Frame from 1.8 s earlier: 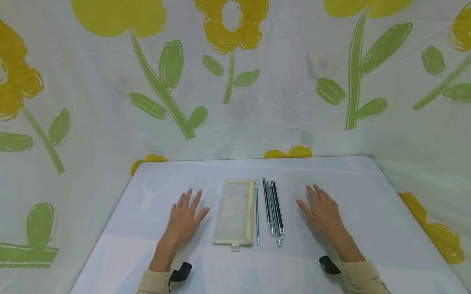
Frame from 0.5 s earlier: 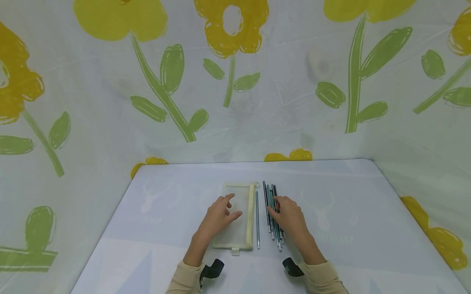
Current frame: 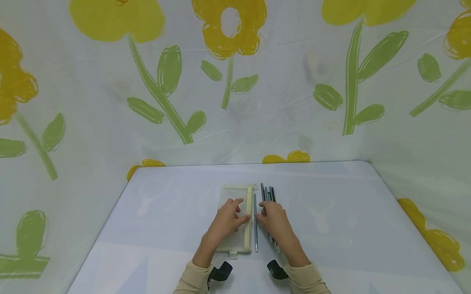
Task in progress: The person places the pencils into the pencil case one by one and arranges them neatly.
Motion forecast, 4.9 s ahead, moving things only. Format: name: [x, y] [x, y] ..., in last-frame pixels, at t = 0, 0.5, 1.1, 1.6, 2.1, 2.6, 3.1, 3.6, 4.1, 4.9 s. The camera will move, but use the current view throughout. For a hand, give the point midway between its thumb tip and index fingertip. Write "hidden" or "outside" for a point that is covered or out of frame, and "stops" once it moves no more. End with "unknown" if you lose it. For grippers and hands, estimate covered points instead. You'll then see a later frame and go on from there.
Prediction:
translucent mesh pencil case with yellow zipper: [235, 219] [234, 219] [232, 216] [230, 213] [229, 213] [228, 211] [229, 210] [231, 210] [233, 212] [234, 211]
teal pencil: [255, 222] [256, 222] [255, 222] [256, 221] [258, 220] [260, 207] [256, 210] [253, 211] [252, 207] [250, 207]
left hand: [246, 208] [250, 212] [242, 208] [240, 205] [238, 201] [236, 198] [235, 198] [238, 198] [241, 199] [243, 198]
right hand: [256, 212] [253, 214] [252, 218] [253, 219] [255, 213] [258, 201] [252, 201] [250, 200] [249, 198] [248, 196]

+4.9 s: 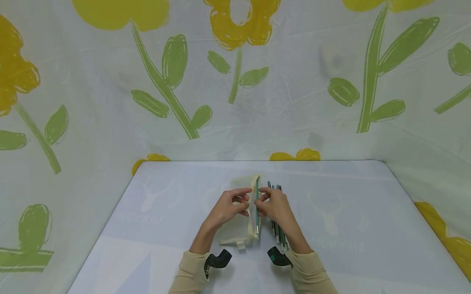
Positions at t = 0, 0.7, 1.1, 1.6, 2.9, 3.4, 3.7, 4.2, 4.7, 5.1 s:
right hand: [255, 196] [256, 195] [259, 196] [272, 197] [280, 203] [284, 203] stops

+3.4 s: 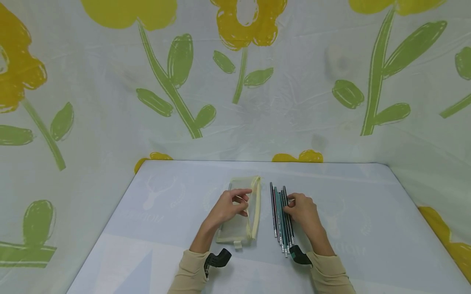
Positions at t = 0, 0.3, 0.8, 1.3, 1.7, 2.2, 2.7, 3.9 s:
dark striped pencil: [288, 214] [288, 215] [288, 214] [288, 215] [288, 213] [287, 213] [283, 213] [265, 212]
right hand: [286, 204] [287, 204] [288, 205] [288, 205] [288, 203] [285, 202] [281, 202] [263, 201]

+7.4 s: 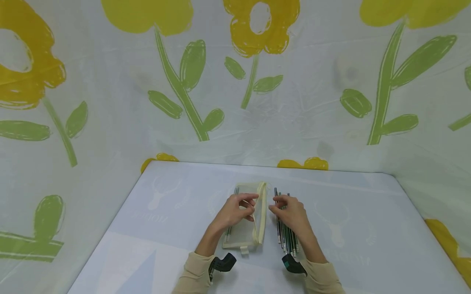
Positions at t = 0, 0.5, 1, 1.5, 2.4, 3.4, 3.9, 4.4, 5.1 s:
right hand: [271, 204] [276, 210] [279, 213] stops

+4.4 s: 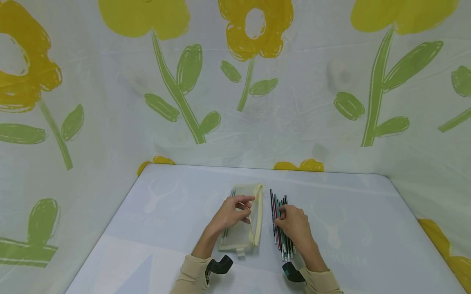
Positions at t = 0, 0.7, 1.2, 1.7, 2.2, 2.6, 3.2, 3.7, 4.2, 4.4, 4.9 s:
teal pencil: [278, 223] [278, 221] [277, 221] [273, 218] [267, 217] [263, 217] [261, 217] [260, 216] [259, 217] [258, 215] hidden
right hand: [277, 216] [277, 214] [275, 213] [270, 213] [265, 213] [261, 210] [261, 207] [260, 207] [260, 206] [259, 206] [267, 206]

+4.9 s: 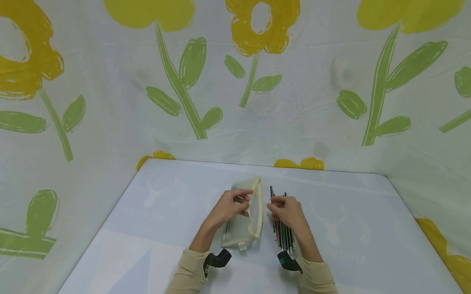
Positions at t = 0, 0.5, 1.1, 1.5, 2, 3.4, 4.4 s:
right hand: [268, 203] [281, 206] [290, 211] [291, 212] stops

